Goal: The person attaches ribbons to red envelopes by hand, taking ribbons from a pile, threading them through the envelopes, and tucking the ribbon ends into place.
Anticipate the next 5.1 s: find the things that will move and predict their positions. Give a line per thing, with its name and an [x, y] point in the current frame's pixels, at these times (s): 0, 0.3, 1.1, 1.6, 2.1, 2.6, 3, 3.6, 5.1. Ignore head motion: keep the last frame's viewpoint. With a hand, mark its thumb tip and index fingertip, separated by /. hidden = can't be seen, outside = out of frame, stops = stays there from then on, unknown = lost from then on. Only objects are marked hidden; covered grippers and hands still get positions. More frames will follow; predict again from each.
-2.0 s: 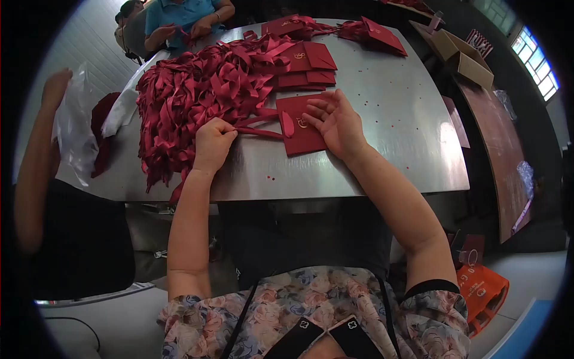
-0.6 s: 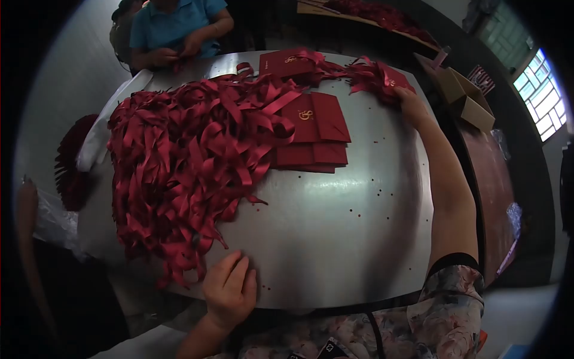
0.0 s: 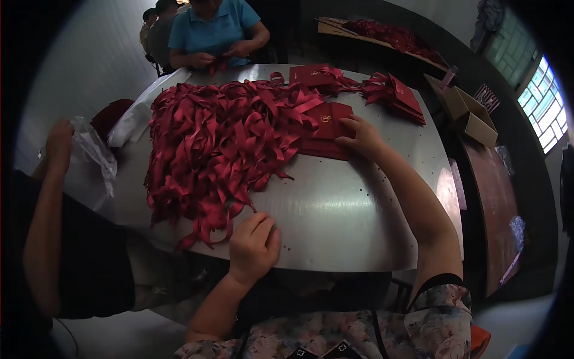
red paper gift bag with gold logo: [328, 120] [349, 130] [351, 204] [351, 204] [351, 204] [351, 204] [351, 204] [351, 204] [355, 213]
red satin ribbon: hidden hidden [249, 137] [324, 185] [398, 230] [387, 255] [395, 252] [423, 210] [401, 199]
left hand: [277, 230]/[272, 220] [273, 232]/[269, 223] [273, 234]/[267, 225] [311, 198]/[329, 183] [354, 259]/[358, 258] [349, 260]/[352, 249] [366, 266]/[364, 254] [322, 176]/[320, 177] [336, 187]/[340, 189]
right hand: [337, 139]/[343, 117] [375, 153]/[375, 144] [250, 140]/[245, 136] [336, 181]/[332, 171] [429, 218]/[432, 212] [434, 253]/[438, 226] [367, 262]/[364, 257] [393, 179]/[395, 176] [352, 196]/[354, 193]

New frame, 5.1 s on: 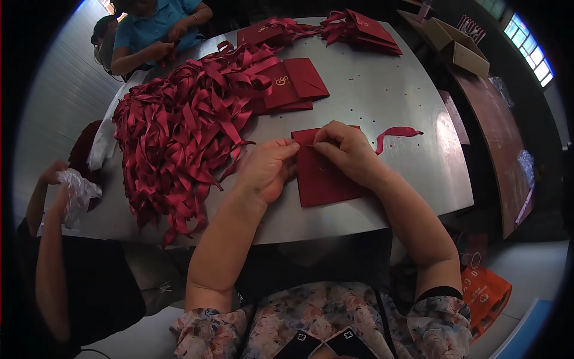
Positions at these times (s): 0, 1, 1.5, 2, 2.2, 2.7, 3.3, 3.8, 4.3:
red paper gift bag with gold logo: [330, 167] [329, 162] [325, 161] [331, 163] [331, 164] [335, 171] [341, 160] stops
red satin ribbon: [380, 140] [380, 142] [379, 146] [381, 143] [376, 143] [386, 148] [348, 150] [364, 151] [352, 153]
left hand: [297, 141]/[303, 143] [304, 137]/[310, 131] [291, 125]/[298, 126] [299, 138]/[303, 137] [296, 137]/[303, 132] [300, 148]/[301, 144] [275, 142]/[275, 141] [274, 139]/[274, 139] [307, 174]/[302, 181]
right hand: [318, 148]/[320, 144] [319, 136]/[321, 139] [316, 137]/[319, 139] [317, 134]/[323, 130] [311, 133]/[315, 131] [315, 161]/[320, 142] [371, 167]/[365, 136] [435, 167]/[430, 158] [409, 128]/[391, 101]

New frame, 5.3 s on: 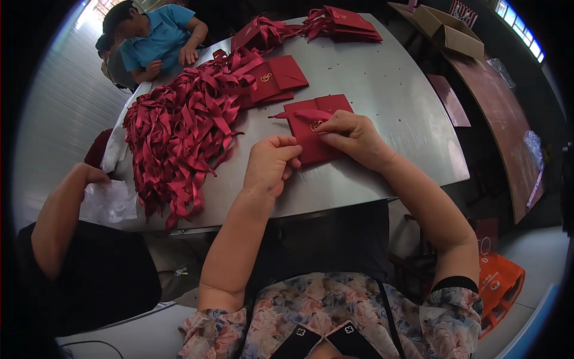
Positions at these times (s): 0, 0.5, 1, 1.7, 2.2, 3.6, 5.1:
red paper gift bag with gold logo: [321, 129] [319, 127] [316, 129] [313, 126] [309, 128] [307, 124] [307, 120]
red satin ribbon: [314, 115] [317, 109] [313, 111] [304, 110] [299, 109] [295, 108] [301, 109]
left hand: [300, 148]/[297, 143] [293, 140]/[292, 132] [292, 140]/[294, 138] [294, 140]/[292, 133] [290, 133]/[286, 135] [294, 147]/[297, 147] [264, 125]/[263, 124]
right hand: [328, 139]/[319, 130] [321, 150]/[319, 144] [322, 145]/[321, 143] [317, 139]/[314, 134] [304, 136]/[309, 140] [299, 134]/[304, 128] [315, 93]/[308, 86]

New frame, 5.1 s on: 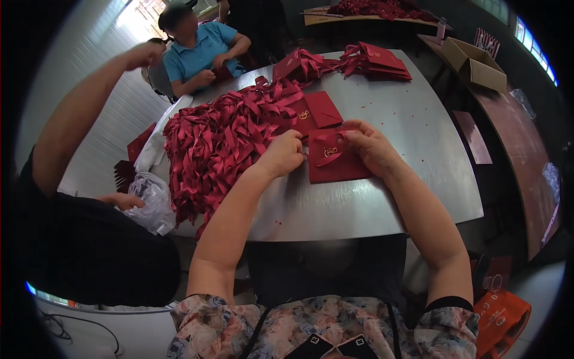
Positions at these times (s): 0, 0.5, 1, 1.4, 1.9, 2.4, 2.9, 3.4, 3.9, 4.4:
red paper gift bag with gold logo: [340, 155] [340, 156] [339, 154] [338, 155] [300, 158] [297, 177] [353, 178] [346, 176] [345, 175] [344, 183]
red satin ribbon: [335, 145] [339, 147] [338, 146] [336, 148] [286, 149] [288, 172] [350, 172] [341, 165] [321, 174] [315, 185]
left hand: [301, 156]/[300, 155] [303, 158]/[299, 157] [303, 157]/[299, 154] [299, 152]/[296, 151] [268, 157]/[269, 154] [259, 161]/[256, 161] [308, 177]/[304, 176] [298, 175]/[297, 173] [273, 174]/[270, 173] [270, 180]/[268, 180]
right hand: [349, 133]/[343, 124] [347, 137]/[343, 125] [348, 136]/[345, 123] [353, 132]/[350, 123] [371, 111]/[349, 124] [308, 207]/[302, 185] [350, 156]/[353, 150] [350, 148]/[349, 140] [358, 138]/[352, 141] [342, 227]/[337, 192]

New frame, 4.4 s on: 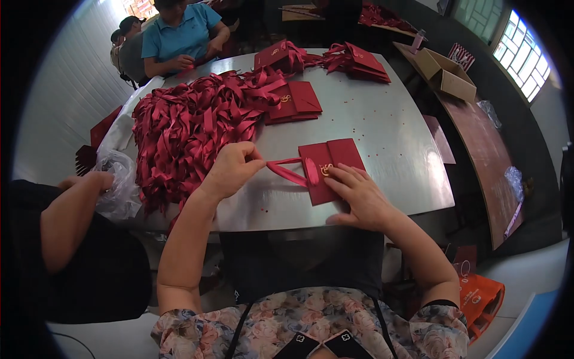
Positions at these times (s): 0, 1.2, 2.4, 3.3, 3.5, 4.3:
red paper gift bag with gold logo: [333, 171] [339, 156] [338, 155] [344, 157] stops
red satin ribbon: hidden hidden [352, 159] [377, 173] [356, 180] [355, 184]
left hand: [260, 164]/[257, 164] [281, 156]/[281, 159] [310, 157]/[321, 159] [305, 135]/[308, 142] [309, 141]/[312, 145] [316, 134]/[321, 136]
right hand: [333, 213]/[328, 179] [335, 143]/[333, 124] [354, 135]/[346, 132] [355, 126]/[354, 125] [334, 141]/[332, 139] [339, 139]/[336, 138]

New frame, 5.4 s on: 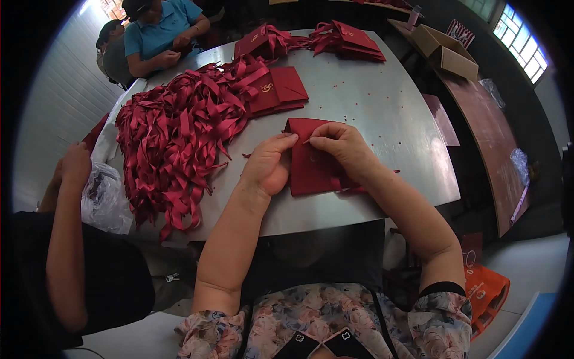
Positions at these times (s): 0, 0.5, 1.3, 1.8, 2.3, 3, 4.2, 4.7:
red paper gift bag with gold logo: [323, 157] [318, 156] [318, 154] [318, 155] [327, 155] [323, 173] [325, 174] [328, 171]
red satin ribbon: [341, 185] [336, 186] [361, 180] [365, 179] [373, 183] [327, 157] [346, 154] [339, 146]
left hand: [293, 136]/[300, 130] [296, 131]/[300, 128] [288, 134]/[289, 133] [288, 137]/[287, 131] [291, 140]/[297, 133] [291, 148]/[291, 146] [271, 164]/[270, 174] [294, 180]/[291, 176]
right hand: [312, 140]/[311, 141] [308, 137]/[308, 138] [300, 135]/[307, 136] [299, 138]/[304, 137] [305, 142]/[309, 142] [322, 186]/[323, 144] [400, 163]/[395, 159] [361, 164]/[359, 155]

